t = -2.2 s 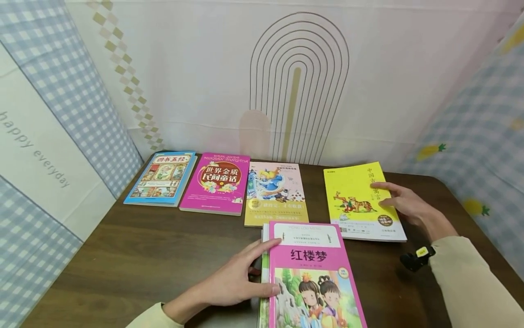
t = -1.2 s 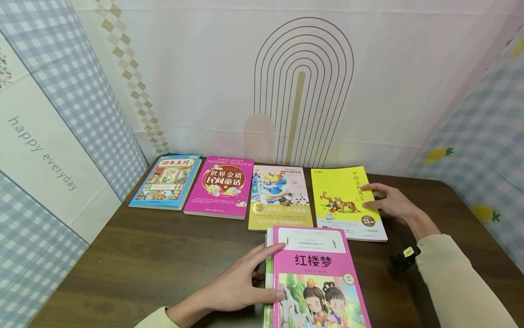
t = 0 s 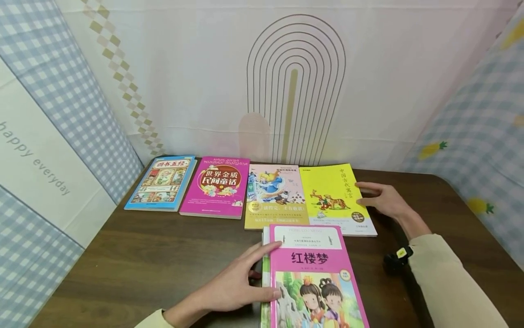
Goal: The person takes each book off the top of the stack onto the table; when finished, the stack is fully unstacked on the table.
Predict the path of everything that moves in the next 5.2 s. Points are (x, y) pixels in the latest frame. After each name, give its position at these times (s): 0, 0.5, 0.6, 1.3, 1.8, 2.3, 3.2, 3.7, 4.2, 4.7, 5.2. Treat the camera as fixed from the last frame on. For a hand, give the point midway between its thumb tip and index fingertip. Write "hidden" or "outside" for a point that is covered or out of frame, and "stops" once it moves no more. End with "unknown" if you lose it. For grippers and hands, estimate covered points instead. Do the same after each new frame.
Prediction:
pink Dream of the Red Chamber book: (315, 283) (315, 283) (315, 283) (319, 284) (329, 286) (338, 287) (345, 284) (357, 277) (386, 254) (420, 236) (430, 243)
right hand: (357, 192) (361, 187) (361, 188) (337, 261) (347, 264) (358, 273) (370, 273) (381, 263) (411, 245) (448, 228) (456, 235)

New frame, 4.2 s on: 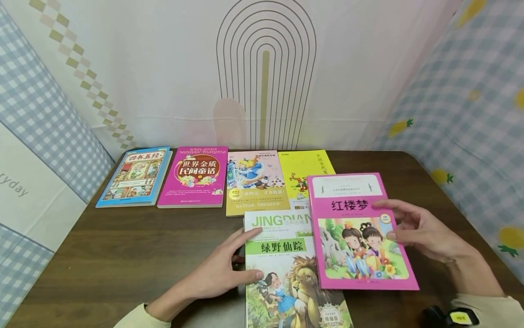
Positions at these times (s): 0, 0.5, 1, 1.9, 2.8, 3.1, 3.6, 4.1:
pink Dream of the Red Chamber book: (360, 228) (390, 209) (399, 215) (387, 202) (376, 185) (375, 183) stops
right hand: (383, 218) (414, 200) (420, 206) (400, 195) (393, 178) (393, 176) (392, 176) (396, 163)

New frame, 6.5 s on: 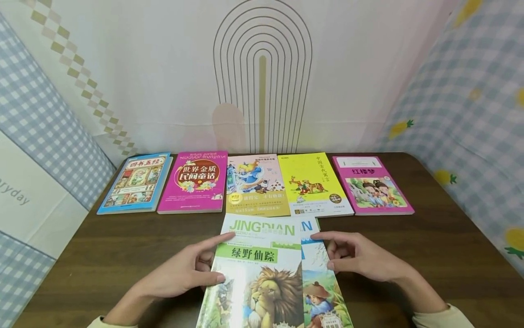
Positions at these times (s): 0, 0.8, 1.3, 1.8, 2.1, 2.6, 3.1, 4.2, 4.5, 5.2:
green and white book with lion cover: (255, 272) (248, 272) (243, 273) (216, 277) (190, 280) (155, 285) (129, 287) (97, 280) (87, 280) (83, 280)
left hand: (233, 254) (228, 264) (223, 266) (193, 268) (168, 271) (132, 275) (108, 275) (78, 268) (68, 268) (64, 274)

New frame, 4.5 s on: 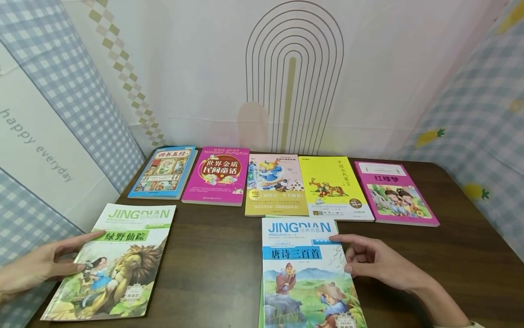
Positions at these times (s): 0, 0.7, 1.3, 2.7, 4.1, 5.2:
blue and white Tang poems book: (308, 273) (308, 273) (308, 273) (303, 275) (281, 274) (241, 270)
left hand: (101, 245) (97, 250) (189, 236) (277, 261) (259, 265) (218, 259)

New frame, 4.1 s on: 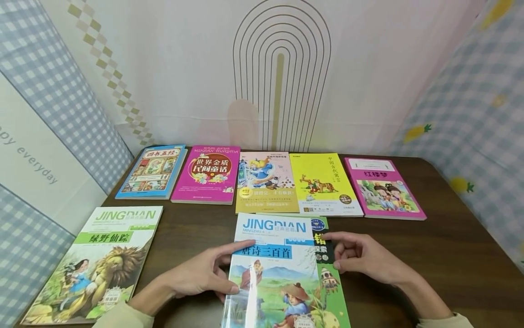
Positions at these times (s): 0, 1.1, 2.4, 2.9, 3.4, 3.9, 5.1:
blue and white Tang poems book: (271, 272) (231, 269) (186, 266) stops
green science book with astronaut cover: (329, 276) (329, 276) (329, 276) (329, 276) (329, 276) (293, 275) (276, 271)
left hand: (250, 263) (207, 259) (167, 251) (169, 250) (164, 245) (211, 254) (240, 251)
right hand: (329, 249) (330, 249) (330, 248) (330, 249) (329, 249) (326, 248) (309, 253)

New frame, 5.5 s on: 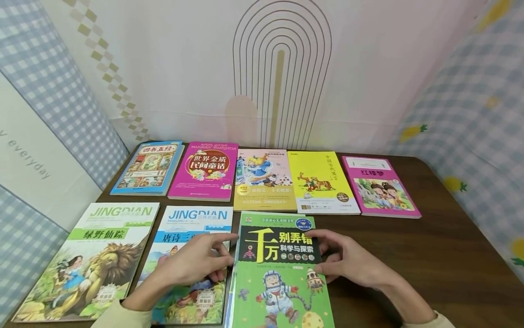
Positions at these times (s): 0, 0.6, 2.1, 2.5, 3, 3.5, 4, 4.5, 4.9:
green science book with astronaut cover: (281, 272) (299, 273) (378, 263) (361, 268) (354, 269) stops
light teal fables book with tree cover: (233, 278) (233, 278) (233, 278) (233, 278) (233, 278) (233, 278) (233, 278) (233, 278) (280, 265)
left hand: (240, 246) (247, 254) (248, 254) (248, 255) (244, 256) (243, 257) (244, 255) (245, 255) (252, 265)
right hand: (311, 249) (322, 253) (401, 234) (385, 244) (375, 246) (372, 243) (356, 235) (309, 261) (305, 262)

